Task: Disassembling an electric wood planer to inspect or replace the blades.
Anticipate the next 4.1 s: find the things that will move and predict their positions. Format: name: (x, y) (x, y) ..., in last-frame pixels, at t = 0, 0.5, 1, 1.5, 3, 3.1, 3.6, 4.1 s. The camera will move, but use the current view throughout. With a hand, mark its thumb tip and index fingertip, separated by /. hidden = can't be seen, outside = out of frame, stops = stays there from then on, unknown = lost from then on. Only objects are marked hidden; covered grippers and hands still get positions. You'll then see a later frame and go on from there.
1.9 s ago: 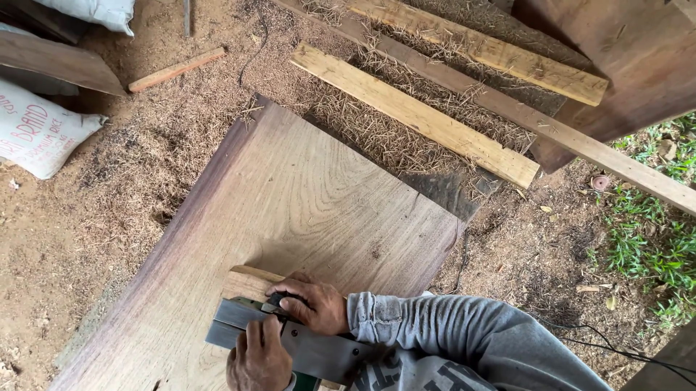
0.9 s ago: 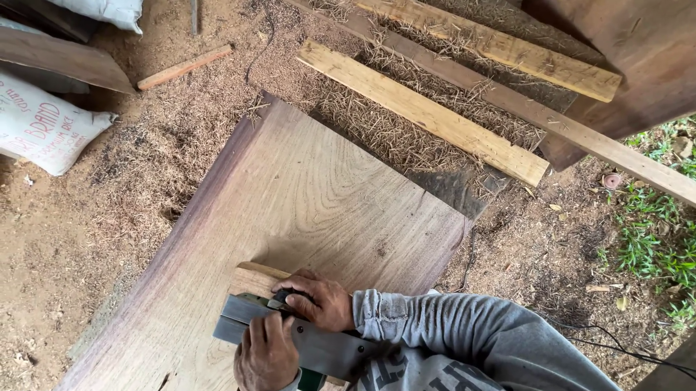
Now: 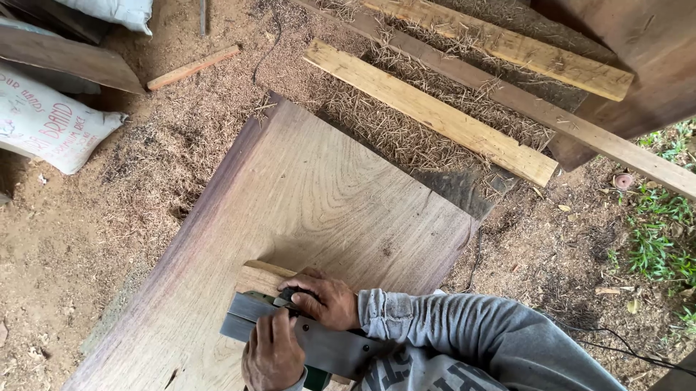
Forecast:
left hand: (293, 315)/(284, 314) (297, 313)/(288, 311) (292, 315)/(284, 312) (298, 308)/(283, 310) (299, 311)/(288, 315) (304, 310)/(286, 310) (264, 332)/(267, 329) (291, 332)/(285, 325)

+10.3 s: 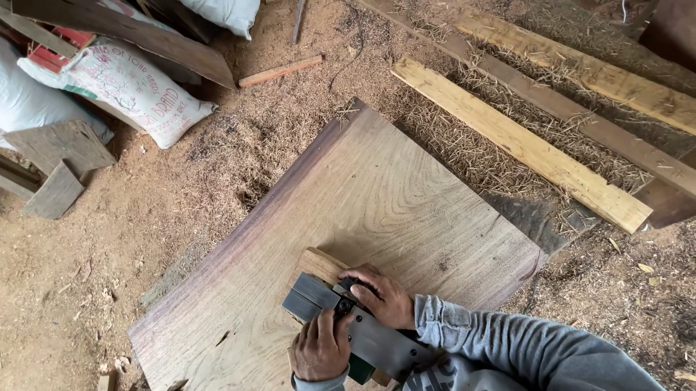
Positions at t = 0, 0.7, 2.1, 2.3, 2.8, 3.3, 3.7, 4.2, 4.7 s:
left hand: (346, 314)/(333, 310) (350, 317)/(334, 311) (335, 319)/(327, 332) (280, 351)/(296, 349) (302, 339)/(303, 334) (324, 340)/(323, 332) (340, 338)/(334, 333) (340, 342)/(333, 338) (339, 344)/(332, 345)
right hand: (354, 289)/(343, 276) (356, 287)/(344, 276) (362, 298)/(352, 283) (366, 297)/(357, 282) (369, 296)/(360, 281) (370, 291)/(360, 276) (367, 294)/(356, 279) (364, 298)/(354, 282) (364, 300)/(353, 286)

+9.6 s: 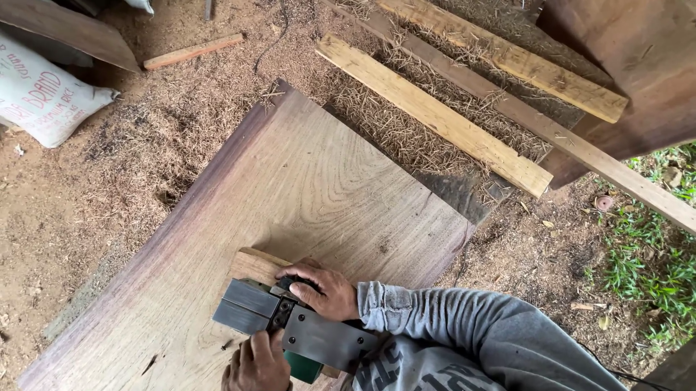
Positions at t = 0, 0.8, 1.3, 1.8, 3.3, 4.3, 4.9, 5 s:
three-hole metal blade clamp plate: (282, 316) (282, 316) (282, 316) (282, 316) (284, 318) (290, 321) (290, 325) (287, 330)
small dark bolt: (276, 328) (273, 329) (272, 336) hidden (237, 356) stops
left hand: (278, 334)/(266, 338) (278, 340)/(263, 332) (283, 335)/(263, 343) (250, 340)/(241, 345) (277, 350)/(274, 332) stops

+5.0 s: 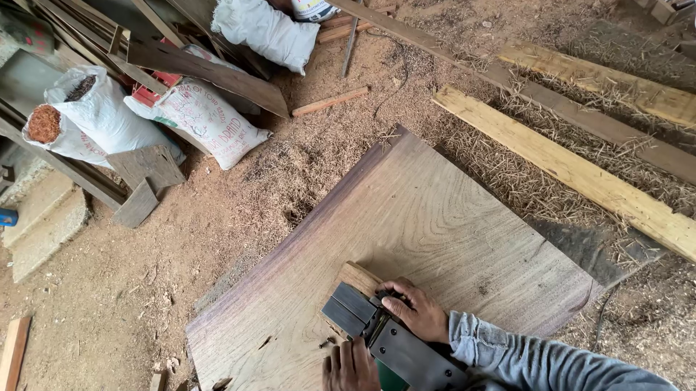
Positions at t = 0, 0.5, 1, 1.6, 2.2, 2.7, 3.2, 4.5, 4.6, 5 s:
green electric planer with metal sole: (387, 338) (386, 339) (389, 341) (387, 339) (389, 345) (382, 353) (392, 347) (382, 342) stops
wooden-handled T socket wrench: (326, 369) (326, 369) (326, 369) (326, 369) (326, 369) (326, 369) (326, 369) (322, 361) (321, 361) (339, 317)
three-hole metal blade clamp plate: (373, 330) (341, 352) (312, 327) stops
dark slotted planer blade: hidden (374, 328) (374, 328) (374, 328) (379, 325) (335, 363) (292, 385) (286, 359) stops
left hand: (364, 349)/(359, 340) (332, 358)/(324, 359) (300, 349)/(299, 350) (368, 344)/(366, 346) (385, 338)/(377, 340) (329, 367)/(324, 372) outside (330, 374)/(326, 377) (325, 376)/(321, 376) (339, 354)/(338, 338)
right hand: (387, 302)/(381, 291) (385, 301)/(380, 291) (390, 306)/(385, 294) (391, 306)/(383, 294) (390, 308)/(382, 294) (391, 316)/(380, 299) (400, 312)/(388, 296) (394, 310)/(391, 299) stops

